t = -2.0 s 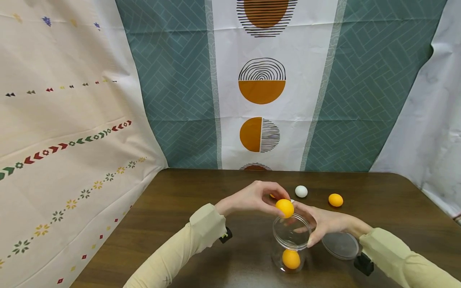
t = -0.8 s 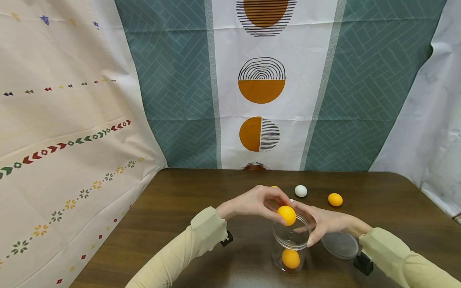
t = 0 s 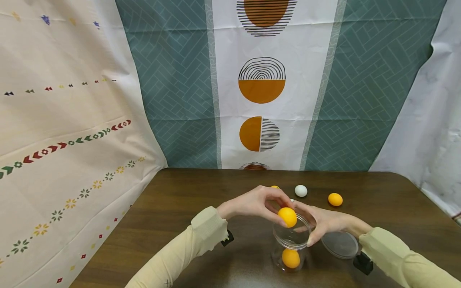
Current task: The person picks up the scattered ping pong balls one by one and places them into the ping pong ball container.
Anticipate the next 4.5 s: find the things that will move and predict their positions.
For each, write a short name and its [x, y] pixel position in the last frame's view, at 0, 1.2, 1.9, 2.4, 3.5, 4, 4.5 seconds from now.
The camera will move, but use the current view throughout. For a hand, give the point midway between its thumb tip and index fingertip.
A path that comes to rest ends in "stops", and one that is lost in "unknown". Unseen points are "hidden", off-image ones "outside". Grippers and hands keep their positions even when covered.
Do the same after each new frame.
orange ping pong ball: [287, 217] [282, 241] stops
left hand: [286, 218] [284, 208] [280, 187] [277, 182] [272, 179] stops

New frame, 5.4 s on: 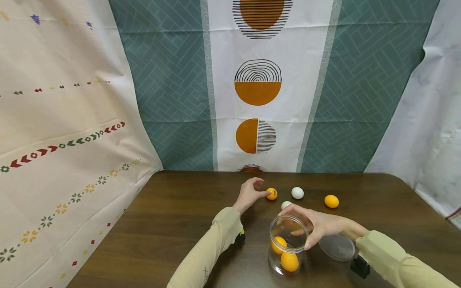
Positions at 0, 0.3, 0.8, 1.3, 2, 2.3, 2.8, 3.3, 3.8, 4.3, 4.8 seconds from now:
left hand: [265, 187] [266, 189] [270, 189] [272, 189] [272, 190] [272, 191] [272, 192] [272, 193] [273, 194] [271, 193] [269, 192]

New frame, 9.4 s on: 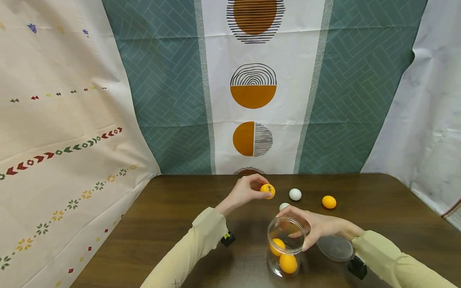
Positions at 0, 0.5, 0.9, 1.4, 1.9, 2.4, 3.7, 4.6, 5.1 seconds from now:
orange ping pong ball with black logo: [267, 191] [271, 195] [273, 197] [278, 205] [283, 215] [284, 218] [291, 243] stops
left hand: [268, 191] [271, 194] [274, 198] [279, 207] [284, 216] [284, 220] [280, 218] [266, 214] [264, 222]
right hand: [288, 232] [288, 231] [288, 231] [287, 227] [286, 224] [287, 223] [288, 230] stops

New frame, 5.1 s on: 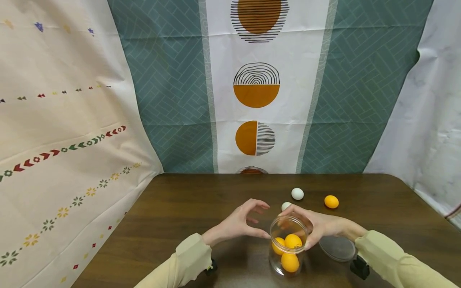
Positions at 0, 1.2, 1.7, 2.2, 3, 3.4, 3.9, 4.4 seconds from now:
left hand: [266, 221] [277, 235] [277, 236] [280, 236] stops
right hand: [291, 230] [292, 231] [294, 233] [293, 232] [294, 231] [296, 222] [309, 208] [324, 194]

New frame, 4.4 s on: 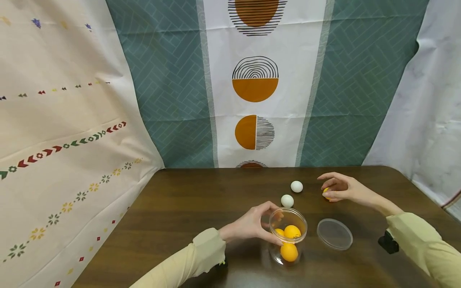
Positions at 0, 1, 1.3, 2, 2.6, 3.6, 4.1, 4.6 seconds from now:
right hand: [322, 186] [330, 186] [331, 188] [332, 189] [331, 191] [328, 193] stops

